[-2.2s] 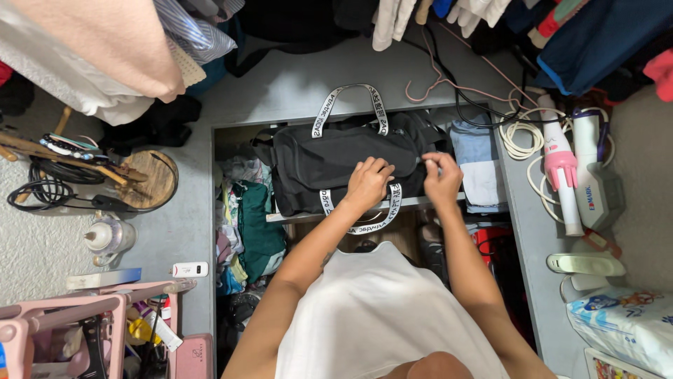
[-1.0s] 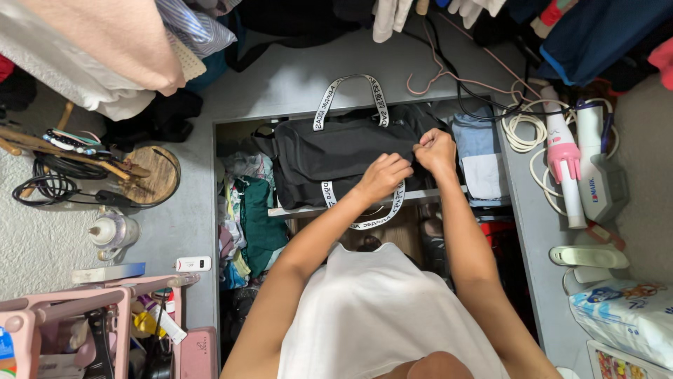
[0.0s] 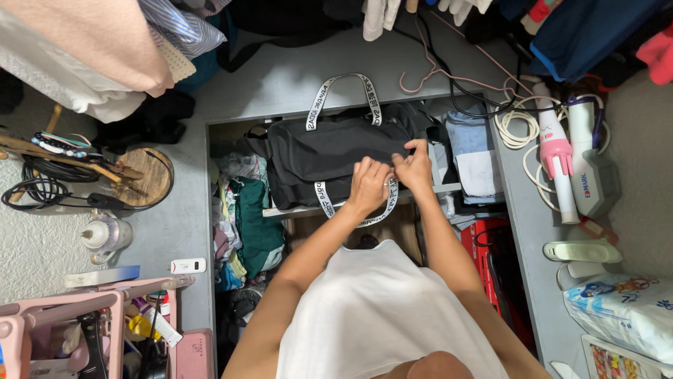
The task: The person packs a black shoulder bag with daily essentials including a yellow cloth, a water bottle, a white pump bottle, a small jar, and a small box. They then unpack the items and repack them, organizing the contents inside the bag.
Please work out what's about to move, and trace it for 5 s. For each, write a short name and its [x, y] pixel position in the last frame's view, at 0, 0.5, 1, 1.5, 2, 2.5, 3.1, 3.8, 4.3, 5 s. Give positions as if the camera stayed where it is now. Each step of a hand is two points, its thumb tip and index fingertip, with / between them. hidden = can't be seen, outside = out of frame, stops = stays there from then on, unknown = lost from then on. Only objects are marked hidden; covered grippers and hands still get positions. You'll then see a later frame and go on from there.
black shoulder bag: [349, 158] [348, 160] [343, 161] [337, 159] [346, 158] [342, 157] [345, 152] [342, 151] [347, 146] [335, 149]
left hand: [391, 174]/[390, 172] [331, 181]/[331, 180] [288, 176]/[288, 174] [276, 163]/[276, 160] [283, 125]/[286, 120] [288, 147]/[301, 130] [291, 117]/[288, 118] [283, 107]/[277, 108] [318, 131]/[318, 125] [330, 174]/[325, 175]
right hand: [395, 155]/[410, 147] [402, 133]/[407, 128] [327, 170]/[324, 155] [304, 178]/[303, 174] [305, 180]/[306, 178] [359, 127]/[354, 101] [393, 113]/[400, 106] [394, 92]/[400, 84] [388, 96]/[386, 92] [318, 127]/[313, 126]

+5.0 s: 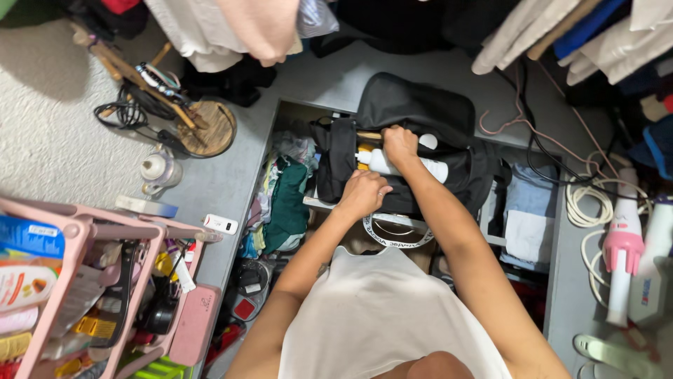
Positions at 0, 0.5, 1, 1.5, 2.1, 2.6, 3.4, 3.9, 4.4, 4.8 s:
small tan box: [370, 135] [382, 134] [334, 84] [339, 78] [342, 81] [334, 80] stops
small white-capped jar: [427, 142] [427, 142] [427, 142] [427, 142] [427, 142] [427, 142] [428, 147] [427, 132] [356, 82] [363, 71]
left hand: [390, 189]/[384, 189] [374, 159]/[367, 138] [323, 91]/[313, 82] [328, 73]/[325, 70] [336, 81]/[335, 90] [381, 106]/[375, 94] [410, 175]/[407, 164] [409, 159]/[416, 130] [362, 89]/[348, 63] [365, 75]/[361, 53]
right hand: [388, 139]/[384, 136] [402, 130]/[400, 126] [369, 80]/[368, 67] [360, 97]/[354, 86] [365, 101]/[361, 91] [455, 128]/[450, 122] [428, 156]/[437, 137] [420, 138]/[431, 115] [382, 116]/[382, 93] [382, 122]/[381, 104]

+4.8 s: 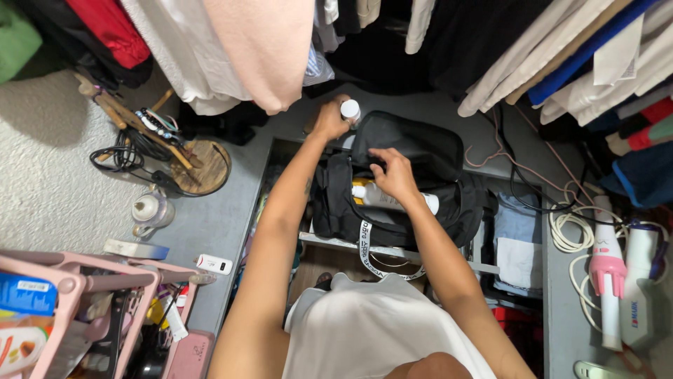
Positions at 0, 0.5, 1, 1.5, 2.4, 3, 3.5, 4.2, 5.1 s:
white pump bottle: [387, 197] [387, 197] [387, 197] [389, 200] [391, 183] [202, 231] [143, 263] [129, 265] [143, 256]
left hand: [353, 119]/[348, 99] [353, 121]/[352, 101] [352, 108]/[345, 81] [379, 193]/[384, 177] [367, 203]/[353, 175] [224, 250]/[180, 234] [202, 271]/[154, 283] [201, 273]/[164, 275] [364, 245]/[364, 235]
right hand: [373, 166]/[371, 149] [389, 173]/[388, 158] [385, 200]/[382, 179] [388, 211]/[386, 183] [396, 206]/[389, 166] [214, 254]/[201, 215] [162, 281]/[143, 247] [162, 279]/[155, 245] [364, 233]/[355, 215]

